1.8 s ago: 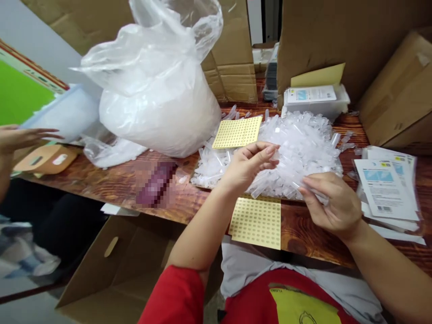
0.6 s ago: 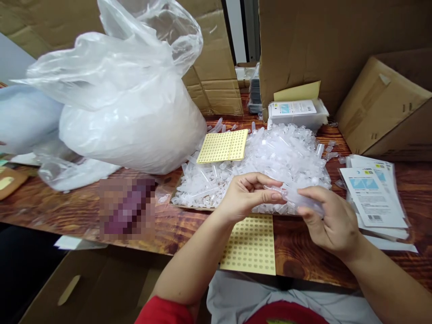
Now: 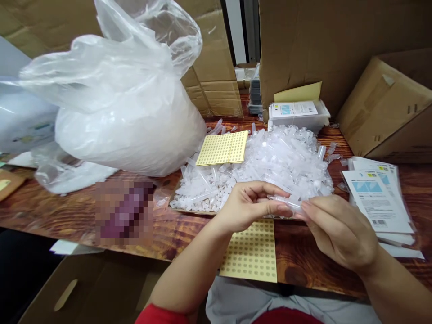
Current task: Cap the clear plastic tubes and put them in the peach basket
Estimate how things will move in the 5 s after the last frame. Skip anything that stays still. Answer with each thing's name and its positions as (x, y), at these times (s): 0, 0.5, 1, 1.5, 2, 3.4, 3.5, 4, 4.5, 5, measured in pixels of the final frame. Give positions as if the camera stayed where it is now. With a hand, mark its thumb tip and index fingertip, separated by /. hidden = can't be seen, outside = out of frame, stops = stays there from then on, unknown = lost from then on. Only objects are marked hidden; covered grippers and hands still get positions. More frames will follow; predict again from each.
clear plastic tube: (297, 208) (304, 204) (302, 202) (287, 230) hidden hidden hidden hidden hidden hidden
clear plastic tube: hidden hidden hidden hidden hidden (260, 187) (266, 192) (260, 196) (265, 231) (272, 275)
clear plastic cap: (278, 200) (281, 199) (279, 196) (274, 228) hidden hidden hidden hidden hidden hidden
small white plastic plug: hidden hidden hidden hidden hidden hidden hidden (218, 199) (235, 230) (246, 260)
left hand: (291, 210)/(287, 197) (293, 210)/(289, 199) (295, 203)/(284, 198) (265, 248)/(268, 229) (205, 207)/(210, 208) (194, 206)/(198, 200) (196, 204)/(200, 198) (219, 200)/(217, 197) (241, 241)/(236, 234) (232, 257)/(245, 260)
right hand: (306, 213)/(300, 209) (299, 203)/(297, 205) (300, 208)/(295, 203) (291, 223)/(296, 237) (282, 171)/(285, 160) (246, 195)/(254, 191) (252, 197)/(261, 193) (249, 202)/(244, 194) (251, 236)/(253, 228) (263, 273)/(264, 265)

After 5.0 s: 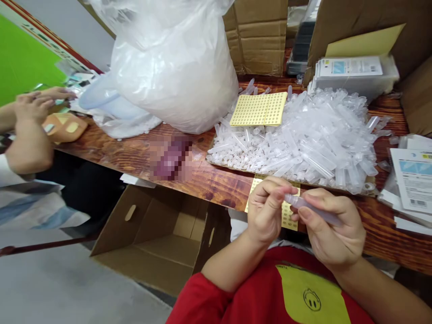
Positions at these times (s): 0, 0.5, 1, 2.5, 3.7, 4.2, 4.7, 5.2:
clear plastic tube: (314, 210) (334, 188) (341, 194) (336, 202) (317, 197) (307, 186) hidden hidden
clear plastic cap: hidden hidden hidden (313, 195) (304, 193) (298, 185) hidden hidden
left hand: (281, 192)/(288, 198) (256, 163)/(258, 161) (245, 159)/(247, 159) (322, 206)/(323, 196) (305, 197)/(312, 189) (294, 190)/(295, 184) (238, 161)/(238, 158) (234, 163)/(239, 158)
right hand: (298, 212)/(308, 202) (343, 185)/(336, 183) (330, 194)/(332, 188) (346, 198)/(338, 202) (324, 203)/(316, 199) (306, 183)/(311, 200) (324, 119)/(323, 114) (295, 131)/(296, 129)

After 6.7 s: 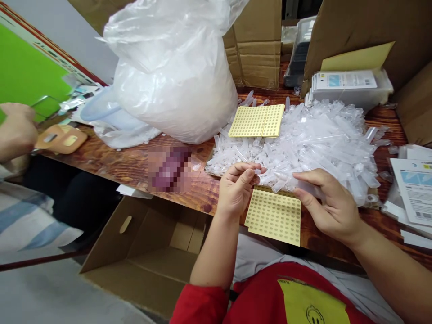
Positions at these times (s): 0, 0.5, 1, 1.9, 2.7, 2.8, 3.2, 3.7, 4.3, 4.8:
clear plastic tube: hidden hidden hidden hidden (274, 207) (276, 210) (330, 203) (305, 211) (317, 201) (332, 194)
clear plastic cap: hidden hidden hidden hidden hidden hidden hidden hidden (266, 186) (308, 187)
small white plastic plug: (258, 170) (231, 168) (226, 175) (226, 179) (255, 202) (262, 206) hidden hidden hidden hidden
left hand: (254, 167)/(250, 168) (226, 169)/(227, 164) (224, 172)/(221, 170) (226, 173)/(222, 175) (253, 203)/(251, 199) (259, 207)/(259, 201) (242, 175)/(242, 177) (226, 168)/(227, 163) (279, 197)/(272, 185) (331, 204)/(318, 188)
right hand: (298, 188)/(296, 177) (307, 155)/(306, 153) (281, 162)/(271, 168) (234, 155)/(236, 152) (277, 214)/(273, 216) (283, 217)/(278, 218) (319, 201)/(314, 201) (308, 214)/(305, 210) (325, 211)/(324, 205) (350, 211)/(333, 207)

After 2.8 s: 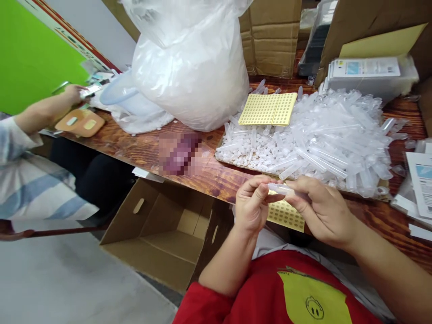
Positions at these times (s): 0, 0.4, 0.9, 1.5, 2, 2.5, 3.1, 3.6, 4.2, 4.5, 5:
clear plastic tube: (283, 190) (337, 188) (311, 195) (326, 182) (341, 176) (363, 172) (360, 175) (387, 135) hidden hidden hidden
clear plastic cap: hidden hidden hidden (275, 168) (318, 170) (333, 159) (332, 167) (353, 131) hidden hidden hidden
left hand: (268, 185)/(267, 183) (251, 160)/(250, 163) (234, 155)/(235, 151) (288, 177)/(281, 168) (340, 184)/(327, 172) (341, 169)/(337, 161) (341, 177)/(337, 169) (300, 155)/(299, 142) (243, 158)/(247, 158) (245, 156)/(247, 156) (246, 156)/(248, 155)
right hand: (290, 197)/(286, 197) (327, 185)/(321, 186) (314, 199)/(312, 194) (333, 193)/(334, 183) (358, 193)/(342, 187) (357, 177)/(359, 166) (358, 177)/(354, 170) (371, 135)/(370, 130) (326, 110)/(330, 109) (274, 129)/(270, 132) (264, 131)/(262, 128)

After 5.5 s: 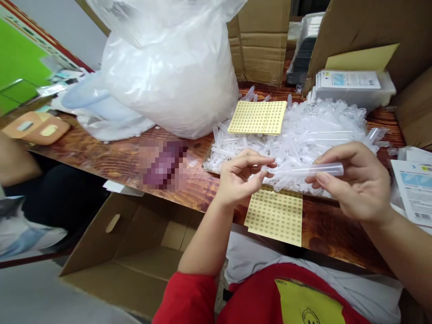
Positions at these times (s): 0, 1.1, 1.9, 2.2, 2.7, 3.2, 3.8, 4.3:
clear plastic tube: (320, 169) (339, 191) (343, 175) (347, 183) (341, 183) (328, 177) (336, 185) (338, 190)
clear plastic cap: hidden hidden hidden hidden (286, 161) (309, 170) (319, 180) (314, 180)
small white plastic plug: (269, 168) (310, 181) hidden hidden hidden hidden hidden hidden
left hand: (271, 173)/(275, 164) (308, 178)/(312, 176) (255, 150)/(263, 149) (254, 150)/(259, 152) (290, 154)/(289, 154) (320, 170)/(307, 169) (329, 180)/(315, 174) (324, 185)/(310, 179)
right hand: (312, 174)/(322, 169) (329, 198)/(335, 191) (350, 176)/(349, 175) (329, 184)/(330, 174) (325, 185)/(333, 172) (338, 193)/(329, 187) (343, 191)/(347, 185) (333, 193)/(328, 191)

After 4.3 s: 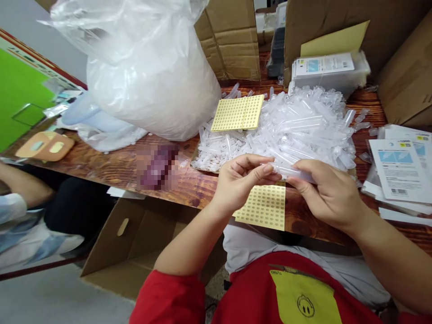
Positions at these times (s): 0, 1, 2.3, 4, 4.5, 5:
yellow dotted sticker sheets: (238, 113) (239, 102) hidden hidden hidden hidden
left hand: (278, 169)/(273, 166) (231, 111)/(233, 110) outside/(317, 7) (287, 213)/(291, 204) (223, 154)/(226, 156) (213, 155)/(217, 156)
right hand: (292, 177)/(290, 175) (297, 146)/(291, 137) unknown

